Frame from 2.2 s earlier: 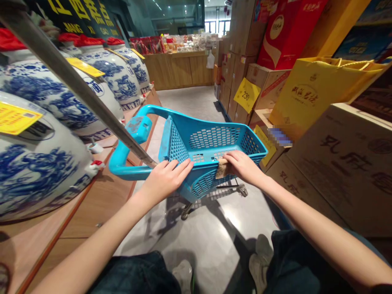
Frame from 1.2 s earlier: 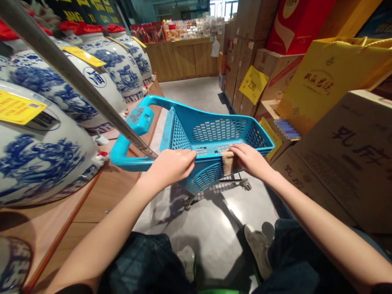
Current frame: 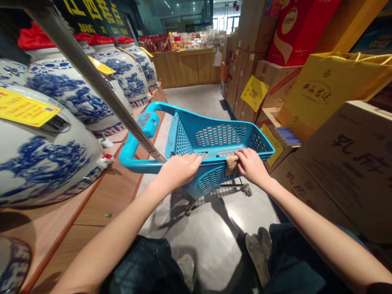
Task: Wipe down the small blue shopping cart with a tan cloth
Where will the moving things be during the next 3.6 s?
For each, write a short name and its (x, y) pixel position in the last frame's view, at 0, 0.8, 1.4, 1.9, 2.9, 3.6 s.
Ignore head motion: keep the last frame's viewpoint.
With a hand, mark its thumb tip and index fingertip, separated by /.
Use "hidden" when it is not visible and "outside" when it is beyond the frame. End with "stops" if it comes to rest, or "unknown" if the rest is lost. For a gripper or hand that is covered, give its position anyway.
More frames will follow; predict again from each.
tan cloth: (232, 164) (236, 164) (232, 165) (232, 164) (235, 164) (250, 161)
right hand: (240, 160)/(234, 154) (241, 159)/(237, 157) (240, 162)/(234, 154) (242, 161)/(235, 154) (246, 161)/(240, 155) (255, 155)/(252, 156)

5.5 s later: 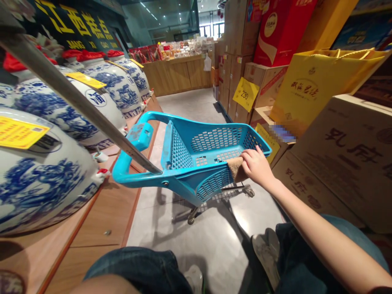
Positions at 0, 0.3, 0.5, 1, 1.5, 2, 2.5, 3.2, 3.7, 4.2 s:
tan cloth: (237, 168) (221, 171) (224, 171) (223, 171) (223, 171) (225, 169) (224, 169) (249, 165) (249, 165) (255, 166)
right hand: (241, 162)/(235, 159) (231, 168)/(223, 160) (232, 168)/(224, 159) (231, 171)/(224, 158) (234, 169)/(226, 159) (236, 168)/(228, 159) (233, 166)/(226, 159) (249, 157)/(249, 162) (248, 159)/(250, 163) (253, 157)/(254, 161)

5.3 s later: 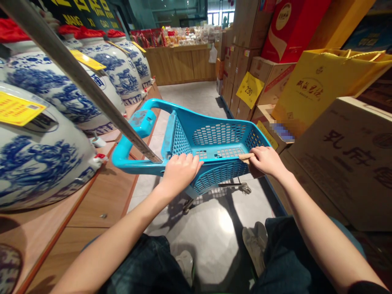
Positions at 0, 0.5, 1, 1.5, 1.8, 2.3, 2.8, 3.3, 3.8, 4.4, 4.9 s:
small blue shopping cart: (202, 151) (201, 151) (201, 151) (202, 151) (202, 151) (202, 152) (202, 152) (200, 150) (198, 148) stops
tan cloth: (251, 163) (248, 163) (247, 163) (249, 164) (231, 163) (232, 163) (241, 164) (262, 155) (234, 169) (232, 162) (240, 157)
left hand: (201, 162)/(192, 166) (201, 162)/(193, 165) (201, 163)/(193, 166) (201, 163)/(194, 166) (201, 163)/(193, 166) (201, 163)/(193, 167) (202, 164)/(193, 166) (201, 161)/(192, 163) (200, 155)/(193, 158) stops
right hand: (250, 156)/(250, 160) (248, 157)/(248, 161) (247, 158)/(247, 161) (248, 158)/(249, 162) (238, 163)/(233, 161) (239, 163)/(235, 161) (247, 161)/(243, 160) (270, 153)/(270, 153) (236, 163)/(235, 163) (228, 162)/(232, 155) (236, 160)/(234, 159)

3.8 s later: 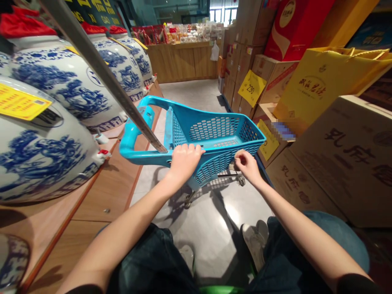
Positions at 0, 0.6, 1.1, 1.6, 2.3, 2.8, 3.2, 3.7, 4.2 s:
tan cloth: (235, 166) (233, 159) (241, 154) (237, 161) (251, 154) (245, 159) (244, 161) (245, 157) (241, 152)
left hand: (202, 152)/(195, 154) (201, 150)/(195, 152) (202, 152)/(196, 154) (202, 152)/(195, 154) (202, 152)/(195, 154) (202, 151)/(195, 154) (202, 150)/(195, 153) (204, 149)/(197, 151) (219, 143)/(209, 145)
right hand: (237, 160)/(236, 160) (229, 159)/(233, 152) (237, 157)/(235, 156) (233, 165)/(233, 166) (257, 153)/(257, 151) (242, 155)/(245, 157) (242, 157)/(246, 155) (246, 154)/(248, 150) (243, 146)/(246, 142)

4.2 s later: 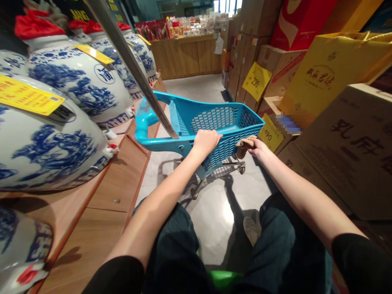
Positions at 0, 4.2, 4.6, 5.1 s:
tan cloth: (244, 146) (239, 136) (240, 135) (244, 132)
right hand: (246, 140)/(249, 136) (230, 146)/(230, 133) (230, 148)/(231, 134) (230, 147)/(234, 134)

